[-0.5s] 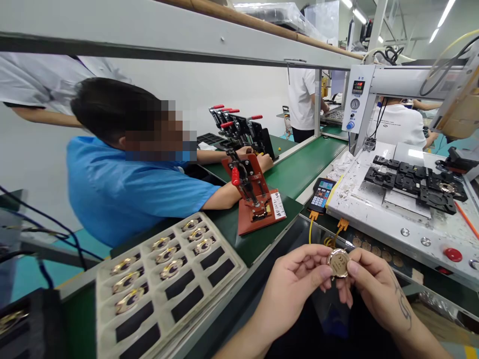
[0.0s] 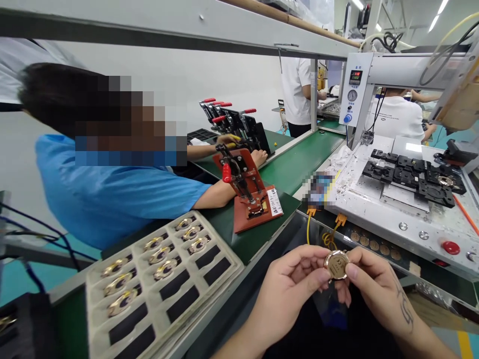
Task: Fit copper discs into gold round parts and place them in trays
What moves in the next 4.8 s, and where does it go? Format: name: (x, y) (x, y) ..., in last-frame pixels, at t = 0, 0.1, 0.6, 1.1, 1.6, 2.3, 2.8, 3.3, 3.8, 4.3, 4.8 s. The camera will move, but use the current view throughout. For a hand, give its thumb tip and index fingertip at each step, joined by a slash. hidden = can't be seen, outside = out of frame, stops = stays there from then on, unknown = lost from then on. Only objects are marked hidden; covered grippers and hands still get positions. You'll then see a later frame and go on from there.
gold round part: (338, 264) (338, 265) (338, 268) (339, 272) (342, 274) (344, 276) (346, 279) (347, 280) (346, 279) (343, 278) (343, 274)
left hand: (334, 272)/(331, 258) (333, 273)/(331, 259) (333, 275)/(330, 261) (335, 278)/(332, 264) (338, 281)/(337, 267) (339, 286)/(340, 270) (341, 293)/(345, 275) (341, 293)/(343, 274) (340, 288)/(339, 272) (338, 282)/(335, 269) (336, 276)/(335, 267)
right hand: (344, 267)/(341, 281) (344, 267)/(341, 282) (345, 270)/(342, 285) (346, 273)/(343, 288) (348, 274)/(343, 288) (350, 278)/(345, 290) (352, 278)/(345, 290) (353, 278)/(347, 291) (352, 279)/(348, 295) (352, 280)/(347, 297) (349, 269)/(345, 287)

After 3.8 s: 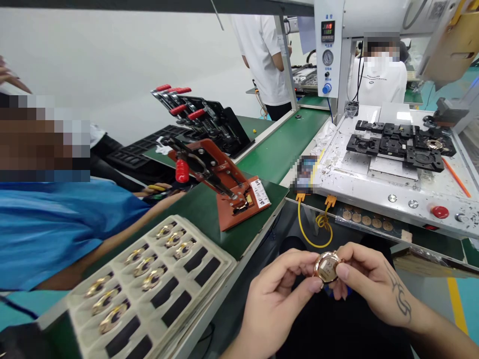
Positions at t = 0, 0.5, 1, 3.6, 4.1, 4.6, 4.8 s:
gold round part: (328, 267) (327, 266) (329, 260) outside stops
dark purple snack pouch: hidden hidden hidden (125, 205) (143, 234) (174, 285) (319, 253)
left hand: (321, 278)/(320, 262) (319, 272)/(318, 257) (318, 265)/(319, 254) (132, 268)/(132, 254) unknown
right hand: (333, 267)/(332, 281) (334, 268)/(332, 282) (331, 256)/(330, 273) unknown

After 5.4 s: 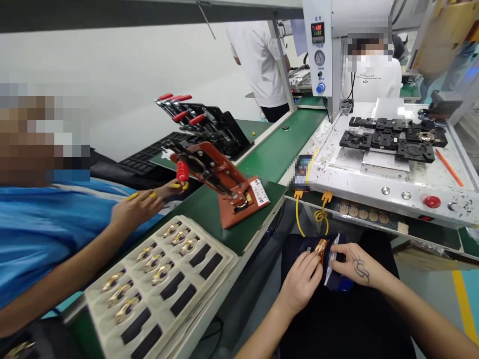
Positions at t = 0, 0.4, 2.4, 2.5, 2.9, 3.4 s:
dark purple snack pouch: (326, 258) (315, 264) (309, 272) (309, 272) (312, 264) (311, 266)
left hand: (320, 274)/(326, 268) (302, 251)/(310, 247) (293, 266)/(304, 261) (291, 264)/(303, 258) (301, 252)/(309, 252) (301, 255)/(310, 253)
right hand: (331, 262)/(325, 265) (324, 273)/(321, 281) unknown

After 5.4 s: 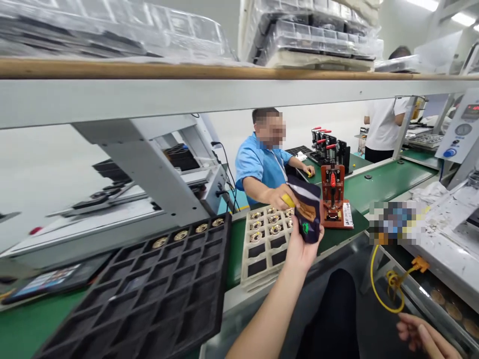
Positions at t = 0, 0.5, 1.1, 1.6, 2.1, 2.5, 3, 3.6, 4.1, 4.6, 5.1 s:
dark purple snack pouch: (307, 211) (294, 163) hidden hidden hidden hidden hidden hidden hidden hidden hidden
gold round part: (290, 222) (291, 219) (378, 249) outside hidden outside outside outside outside stops
left hand: (296, 211)/(309, 210) (298, 207)/(297, 206) (374, 242)/(381, 250) outside outside outside outside outside (464, 315)/(471, 303) outside outside

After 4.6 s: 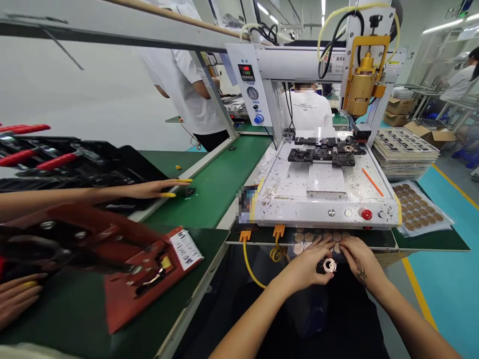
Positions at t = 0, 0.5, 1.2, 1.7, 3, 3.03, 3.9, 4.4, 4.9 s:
gold round part: (329, 265) (328, 262) (333, 246) (312, 265) (291, 292) (291, 292) (298, 289) (290, 288) (288, 292)
copper disc: (337, 237) (347, 240) (361, 249) (340, 254) (295, 293) (294, 295) (300, 290) (291, 287) (288, 292)
left hand: (331, 277)/(335, 262) (328, 276)/(332, 265) (334, 255)/(338, 246) (323, 276)/(312, 257) (290, 291)/(302, 270) (291, 291)/(302, 270) (303, 296)/(307, 273) (295, 291)/(297, 277) (295, 294)/(297, 294)
right hand: (342, 246)/(333, 244) (344, 260)/(333, 259) (365, 249)/(361, 244) (341, 250)/(343, 255) (307, 284)/(315, 295) (305, 286)/(313, 297) (309, 286)/(315, 288) (298, 281)/(306, 288) (293, 287)/(303, 291)

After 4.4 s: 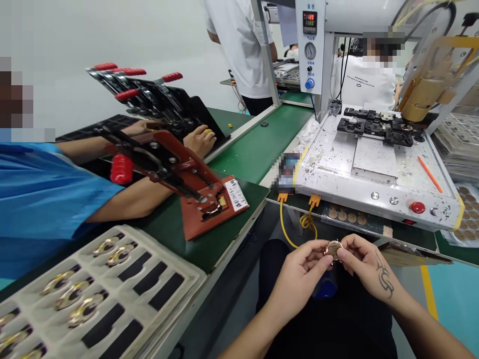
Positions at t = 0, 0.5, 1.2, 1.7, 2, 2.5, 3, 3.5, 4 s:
gold round part: (334, 250) (334, 253) (316, 261) (273, 241) (223, 220) (199, 205) (168, 218) (120, 234) hidden
copper disc: (334, 250) (334, 253) (316, 261) (272, 241) (222, 220) (198, 205) (167, 217) (119, 233) hidden
gold round part with copper disc: (213, 210) (213, 210) (213, 210) (213, 210) (213, 210) (211, 208) (106, 246) (84, 243) (150, 246)
red-handled toggle press lever: (121, 169) (121, 169) (121, 169) (131, 160) (49, 109) (63, 51) (63, 51) (54, 72) (112, 171)
left hand: (334, 255)/(333, 244) (336, 258)/(335, 259) (316, 261)/(308, 251) (112, 123)/(83, 164) (12, 106)/(43, 123) (215, 203)/(213, 202) (101, 255)/(111, 239) (41, 272)/(62, 244) (123, 278)/(129, 246)
right hand: (336, 247)/(340, 256) (336, 251)/(339, 258) (325, 264)/(314, 249) (291, 231)/(287, 216) (258, 215)/(255, 204) (227, 204)/(227, 198) (190, 218)/(192, 209) outside/(6, 75) (122, 202)/(94, 193)

